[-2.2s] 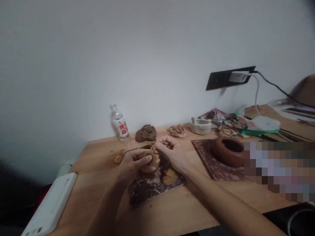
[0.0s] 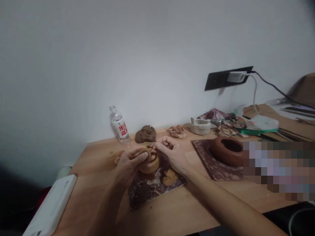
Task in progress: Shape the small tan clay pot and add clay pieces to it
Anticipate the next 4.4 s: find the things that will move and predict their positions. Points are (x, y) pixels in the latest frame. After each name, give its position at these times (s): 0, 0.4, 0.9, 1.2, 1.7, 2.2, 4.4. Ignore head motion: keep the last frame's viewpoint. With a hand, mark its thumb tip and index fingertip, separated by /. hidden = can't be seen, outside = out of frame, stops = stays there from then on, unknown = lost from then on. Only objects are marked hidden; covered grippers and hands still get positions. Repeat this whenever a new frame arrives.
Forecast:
small round tan clay piece with dark center: (146, 155) (145, 154) (145, 153) (145, 152) (149, 156) (149, 157) (150, 161)
left hand: (151, 155)/(151, 150) (150, 153)/(149, 146) (151, 154)/(150, 147) (149, 153)/(151, 149) (153, 157)/(154, 151) (154, 157)/(155, 154) (155, 162)/(157, 162)

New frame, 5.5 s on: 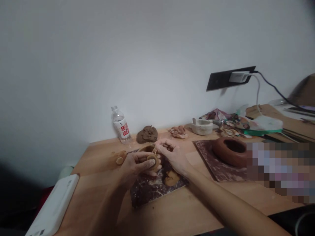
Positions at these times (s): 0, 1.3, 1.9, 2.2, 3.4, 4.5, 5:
small round tan clay piece with dark center: (153, 161) (154, 164) (154, 164) (154, 164) (149, 157) stops
left hand: (158, 162)/(160, 162) (159, 165)/(160, 163) (159, 165)/(161, 162) (159, 166)/(161, 165) (153, 157)/(152, 152) (150, 151)/(154, 151) (148, 151)/(154, 150)
right hand: (155, 145)/(156, 147) (155, 145)/(156, 149) (156, 144)/(157, 150) (154, 146)/(156, 150) (160, 141)/(161, 145) stops

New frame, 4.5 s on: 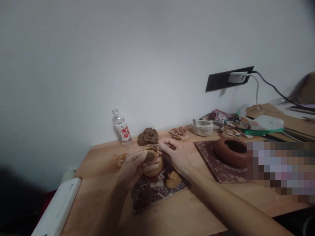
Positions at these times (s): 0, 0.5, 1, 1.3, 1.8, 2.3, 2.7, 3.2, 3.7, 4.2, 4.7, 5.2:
small round tan clay piece with dark center: (150, 156) (151, 157) (151, 156) (151, 155) (153, 152) (150, 151) (149, 151) (149, 150) (149, 151) (146, 149) (145, 148) (149, 151)
left hand: (150, 153)/(155, 153) (149, 153)/(155, 152) (148, 152)/(154, 153) (145, 148)/(153, 152) (144, 147)/(153, 148) (144, 148)/(150, 144) (142, 147)/(149, 143) (143, 147)/(150, 143) (143, 148)/(149, 143) (139, 147)/(146, 141) (140, 146)/(146, 142) (144, 148)/(149, 143)
right hand: (159, 144)/(160, 147) (160, 144)/(160, 147) (159, 144)/(161, 148) (161, 142)/(162, 147) (162, 143)/(163, 144) (160, 147)/(162, 149) (158, 150)/(162, 154) stops

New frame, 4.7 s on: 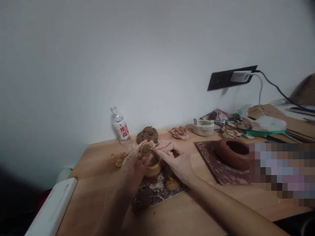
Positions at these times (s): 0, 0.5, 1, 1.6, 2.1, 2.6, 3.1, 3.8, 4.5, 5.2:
small round tan clay piece with dark center: (145, 149) (149, 152) (147, 150) (144, 149) (148, 152) (148, 152) (145, 150) (149, 158) (153, 159) (154, 158)
thin wooden sculpting stick: (152, 149) (153, 150) (153, 149) (153, 148) (153, 149) (153, 149) (153, 148) (160, 145) stops
left hand: (139, 147)/(146, 142) (143, 148)/(149, 144) (141, 148)/(147, 143) (138, 146)/(144, 142) (143, 149)/(148, 144) (142, 148)/(148, 143) (138, 146)/(146, 143) (143, 147)/(154, 151) (144, 150)/(156, 151) (147, 148)/(156, 150)
right hand: (157, 151)/(162, 156) (157, 151)/(161, 156) (157, 150)/(161, 156) (158, 150)/(161, 155) (158, 150)/(161, 155) (158, 150)/(161, 155) (158, 149)/(162, 155) (165, 143)/(168, 145) (161, 144)/(163, 148) (160, 143)/(163, 147)

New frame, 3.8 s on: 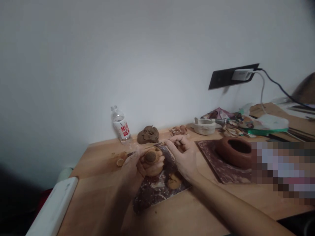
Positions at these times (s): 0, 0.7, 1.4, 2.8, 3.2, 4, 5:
left hand: (144, 146)/(155, 150) (145, 149)/(157, 149) (148, 147)/(157, 149) stops
right hand: (166, 142)/(169, 144) (162, 142)/(164, 147) (162, 141)/(164, 146) (162, 142)/(163, 146) (161, 142)/(162, 146) (162, 142)/(164, 147) (162, 140)/(165, 145)

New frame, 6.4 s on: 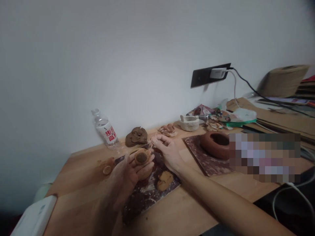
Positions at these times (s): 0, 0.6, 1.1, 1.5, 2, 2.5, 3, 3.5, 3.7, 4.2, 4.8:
left hand: (131, 151)/(144, 151) (133, 153)/(144, 151) (131, 153)/(144, 150) (132, 154)/(144, 151) (134, 155)/(145, 152) (135, 155)/(145, 151) (135, 156)/(143, 151) (135, 156)/(144, 152) (135, 156)/(145, 152) stops
right hand: (152, 139)/(155, 144) (149, 142)/(151, 147) (148, 143)/(150, 147) (147, 144)/(150, 147) (148, 143)/(152, 149) (148, 143)/(152, 148) (150, 142)/(152, 146) (148, 143)/(152, 148) (148, 144)/(151, 148) stops

